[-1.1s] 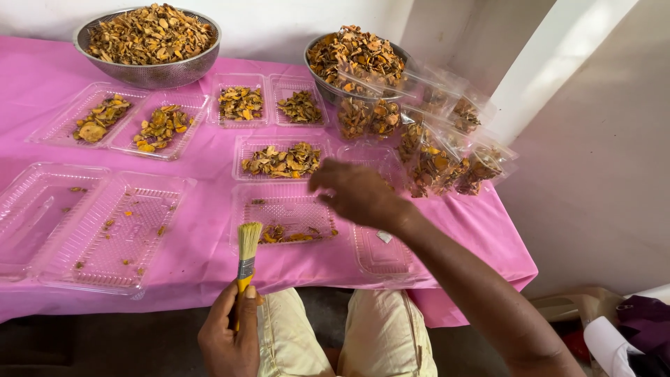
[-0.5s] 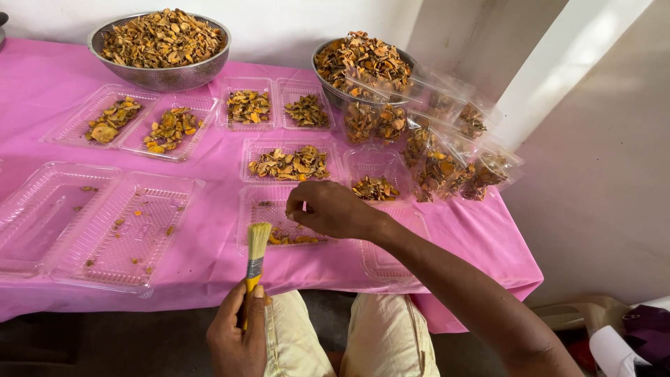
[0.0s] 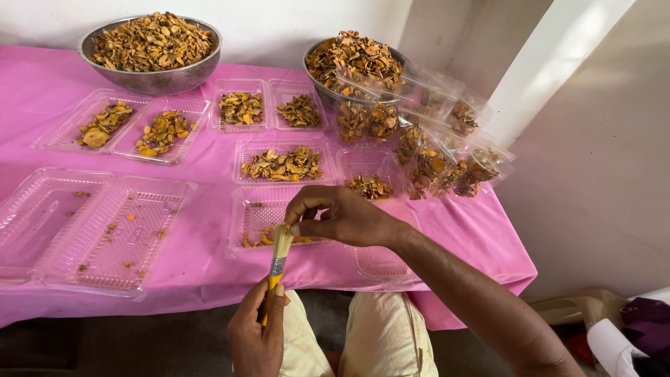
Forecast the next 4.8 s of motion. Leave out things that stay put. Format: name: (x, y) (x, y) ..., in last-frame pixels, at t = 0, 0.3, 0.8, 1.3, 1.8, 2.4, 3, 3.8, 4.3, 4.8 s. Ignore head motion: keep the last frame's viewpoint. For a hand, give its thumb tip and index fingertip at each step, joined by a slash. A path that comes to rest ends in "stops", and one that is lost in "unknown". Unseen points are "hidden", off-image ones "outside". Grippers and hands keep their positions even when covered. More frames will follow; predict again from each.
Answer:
yellow-handled paintbrush: (277, 266) (279, 267) (252, 270) (254, 270) (266, 267) (260, 270) (243, 270) (248, 269) (269, 265) (251, 270)
small dried turmeric slice: hidden hidden hidden (294, 225) (284, 228) (315, 186) hidden hidden hidden hidden
small dried turmeric slice: hidden hidden hidden hidden hidden hidden hidden (269, 220) (282, 226) hidden
left hand: (279, 292)/(276, 275) (280, 293)/(277, 275) (255, 295)/(251, 277) (258, 296)/(253, 279) (267, 291)/(266, 276) (263, 296)/(259, 278) (247, 298)/(243, 279) (253, 295)/(249, 278) (272, 292)/(269, 275) (256, 294)/(252, 278)
right hand: (294, 228)/(288, 224) (302, 225)/(300, 223) (375, 164)/(378, 180) (297, 228)/(297, 223) (291, 226)/(289, 230) (324, 182)/(322, 188) (291, 223)/(284, 222) (277, 218)/(282, 222) (287, 228)/(290, 229) (377, 169)/(381, 177)

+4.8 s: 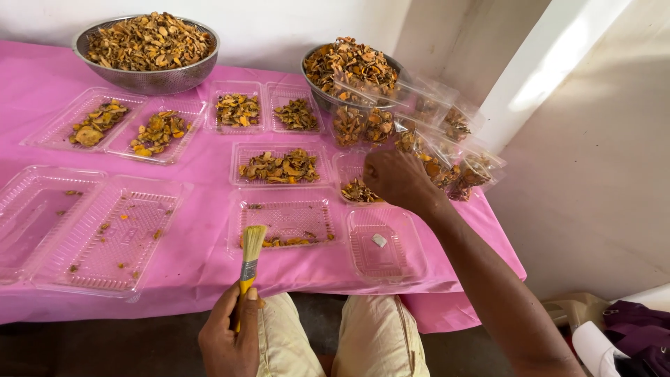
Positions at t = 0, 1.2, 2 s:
small dried turmeric slice: hidden (266, 235) (295, 229)
right hand: (373, 171)/(378, 179) (282, 230)/(280, 231) (295, 220)/(294, 223)

